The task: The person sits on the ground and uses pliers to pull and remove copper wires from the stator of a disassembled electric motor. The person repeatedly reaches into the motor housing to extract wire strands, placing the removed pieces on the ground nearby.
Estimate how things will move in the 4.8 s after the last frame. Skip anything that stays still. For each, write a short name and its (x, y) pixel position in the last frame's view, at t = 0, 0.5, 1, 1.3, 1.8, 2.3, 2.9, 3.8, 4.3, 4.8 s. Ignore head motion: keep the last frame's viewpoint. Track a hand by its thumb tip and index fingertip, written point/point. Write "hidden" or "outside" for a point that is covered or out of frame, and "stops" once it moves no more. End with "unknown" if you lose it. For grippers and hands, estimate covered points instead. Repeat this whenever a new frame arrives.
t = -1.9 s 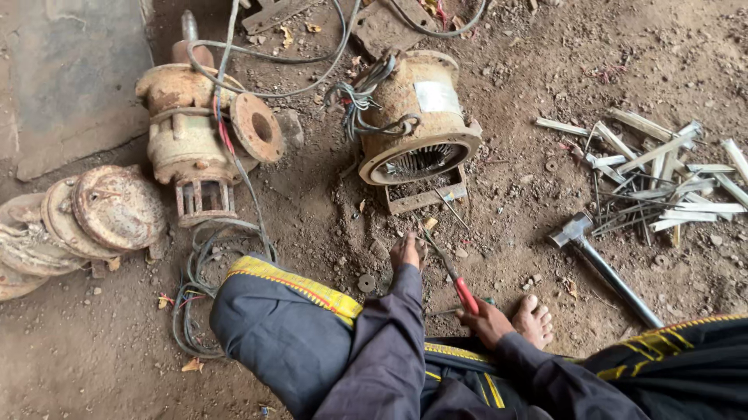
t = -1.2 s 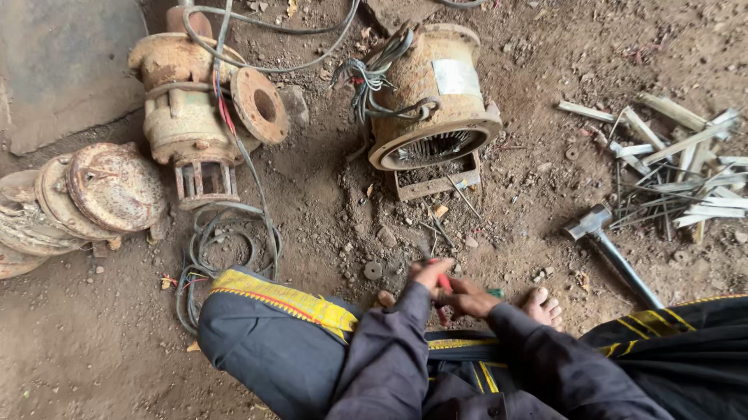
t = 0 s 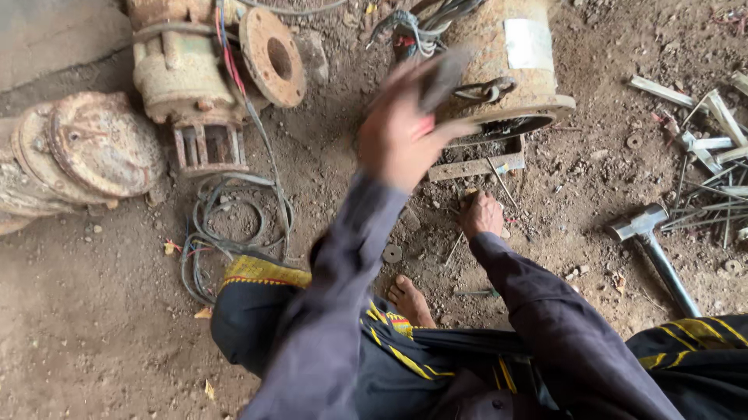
red-handled pliers: (430, 103) (460, 94) (459, 92) (460, 92) (460, 93) (459, 92) (458, 91) (457, 89) (455, 87) (458, 100)
bunch of thin wire strands: (453, 249) (453, 249) (453, 249) (460, 244) (444, 254) (463, 246) (443, 245) (546, 199) outside hidden
single straight wire strand: (501, 183) (501, 183) (501, 183) (501, 183) (501, 183) (501, 183) (501, 183) (535, 178) outside hidden
left hand: (472, 128)/(443, 63) (452, 110)/(445, 69) (459, 109)/(446, 72) (461, 114)/(447, 65) (464, 111)/(447, 75) (464, 117)/(447, 79) (462, 113)/(444, 78) (468, 115)/(443, 74) (477, 114)/(444, 90) (492, 101)/(455, 74)
right hand: (464, 198)/(474, 201) (470, 215)/(486, 206) (502, 255)/(505, 254) (472, 250)/(477, 211) (463, 240)/(445, 227) (493, 231)/(497, 224) (446, 245)/(450, 237) (527, 178)/(516, 181) outside outside

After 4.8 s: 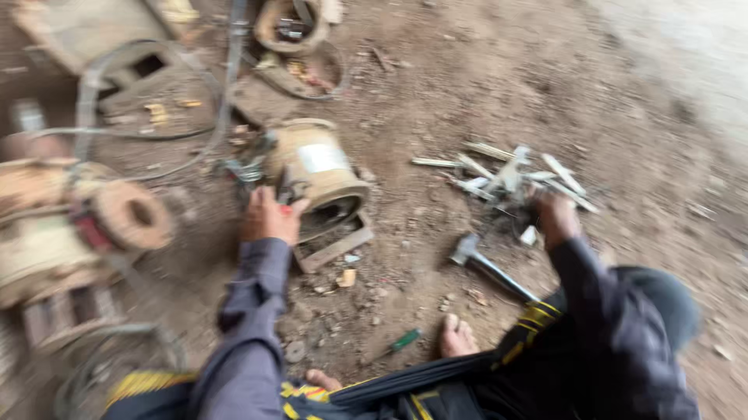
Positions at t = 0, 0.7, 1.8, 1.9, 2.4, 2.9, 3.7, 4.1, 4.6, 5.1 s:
red-handled pliers: (282, 201) (334, 309) (347, 263) (342, 262) (333, 257) (333, 253) (344, 278) (356, 304) (352, 263) (354, 248)
left hand: (305, 195)/(273, 185) (331, 293)/(348, 319) (301, 283)/(309, 282) (300, 283)/(308, 282) (303, 285)/(310, 286) (304, 286)/(310, 286) (301, 301)/(304, 302) (313, 298)/(310, 293) (305, 296)/(308, 289) (299, 300)/(304, 294)
right hand: (532, 185)/(525, 189) (341, 342)/(344, 336) (348, 274)/(351, 272) (340, 272)/(344, 268) (337, 266)/(332, 259) (337, 254)/(330, 261) (355, 286)/(343, 283) (356, 320)/(362, 311) (351, 275)/(349, 269) (355, 258)/(354, 255)

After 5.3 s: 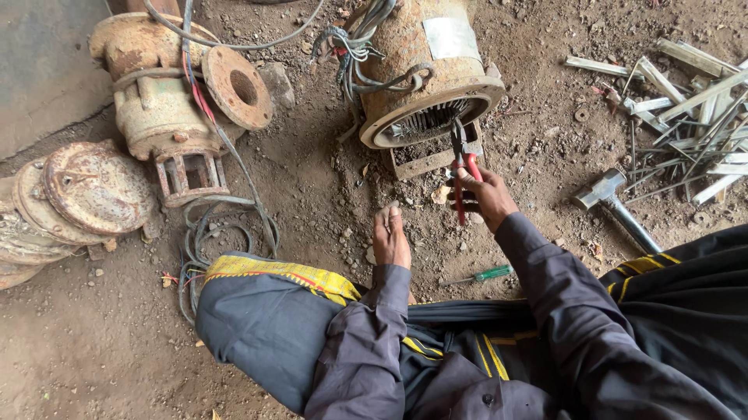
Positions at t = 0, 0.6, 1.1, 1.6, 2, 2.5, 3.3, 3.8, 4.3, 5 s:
red-handled pliers: (463, 163) (476, 204) (481, 204) (479, 197) (468, 207) (484, 214) (484, 174) stops
left hand: (390, 210)/(395, 202) (409, 217)/(411, 213) (413, 218)/(415, 215) (409, 217)/(410, 214) (428, 215)/(425, 213) (430, 206)/(436, 215) (416, 210)/(427, 211) stops
right hand: (463, 175)/(463, 168) (467, 223)/(468, 224) (471, 220)/(473, 222) (468, 218)/(469, 211) (466, 225)/(477, 197) (481, 230)/(479, 214) (487, 195)/(478, 172) (483, 179)/(486, 180) (479, 176)/(479, 186) (477, 177)/(478, 188)

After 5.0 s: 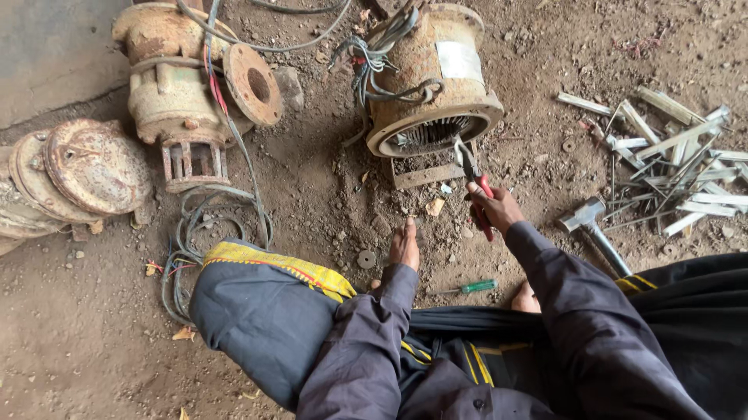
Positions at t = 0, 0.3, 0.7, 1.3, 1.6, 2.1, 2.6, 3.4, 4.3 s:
red-handled pliers: (478, 187) (475, 184) (475, 187) (476, 197) (477, 199) (480, 202) (488, 196) (437, 215) (435, 173)
left hand: (406, 217)/(417, 220) (404, 217)/(416, 221) (405, 219)/(416, 222) (406, 221)/(416, 223) (406, 221)/(415, 222) (409, 221)/(419, 224) (414, 221)/(422, 223) (380, 220)/(385, 223) (374, 217)/(383, 220)
right hand: (472, 191)/(471, 203) (468, 192)/(470, 206) (470, 196)/(468, 207) (469, 197)/(469, 216) (468, 201)/(469, 218) (471, 209)/(477, 223) (484, 202)/(485, 196) (440, 223)/(431, 218) (438, 171)/(429, 175)

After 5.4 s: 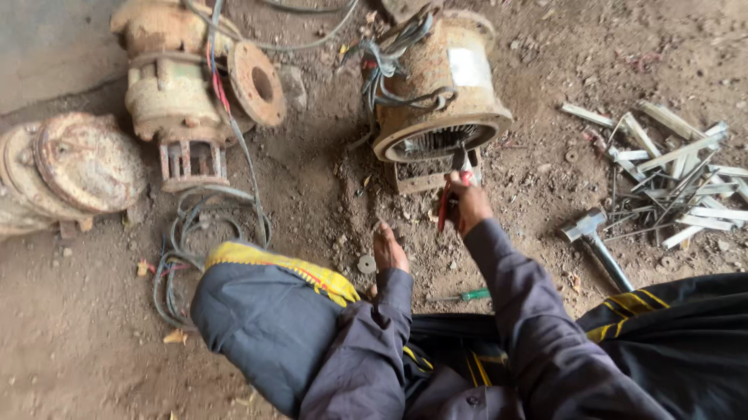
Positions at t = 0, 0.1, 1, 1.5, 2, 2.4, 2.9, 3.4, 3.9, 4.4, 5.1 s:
red-handled pliers: (457, 178) (457, 182) (462, 182) (461, 184) (461, 188) (462, 223) (519, 266) (520, 265) (515, 256) (519, 260) (497, 168)
left hand: (381, 222)/(388, 225) (381, 222)/(388, 224) (386, 219)/(393, 223) (386, 216)/(396, 220) (393, 214)/(402, 219) (412, 190)/(412, 194) (474, 182)/(465, 193) (467, 191)/(464, 196) (466, 186)/(449, 187) (456, 171)/(472, 141) (459, 82)/(456, 45)
right hand: (450, 177)/(447, 178) (453, 180)/(448, 183) (454, 181)/(451, 183) (455, 181)/(451, 187) (452, 188)/(452, 186) (459, 228)/(452, 217) (511, 278)/(508, 268) (513, 273)/(509, 263) (508, 265)/(502, 257) (513, 270)/(507, 262) (496, 196)/(499, 171)

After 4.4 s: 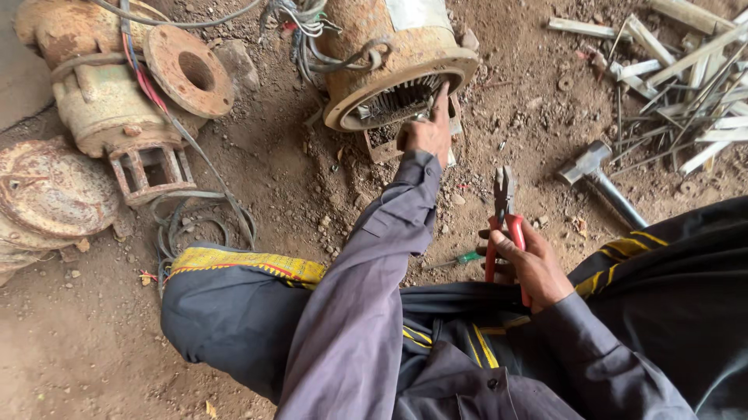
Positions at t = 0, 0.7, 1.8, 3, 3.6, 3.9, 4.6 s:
red-handled pliers: (505, 222) (467, 121) (469, 128) (459, 133) (494, 158) (454, 190) (422, 154)
left hand: (429, 128)/(442, 90) (396, 28)/outside (393, 34)/(386, 25) (394, 36)/(385, 20) (398, 34)/(386, 15) stops
right hand: (498, 235)/(493, 224) (469, 155)/(471, 123) (468, 156)/(468, 131) (465, 153)/(459, 135) (495, 184)/(490, 168) (462, 224)/(450, 202) (416, 178)/(410, 162)

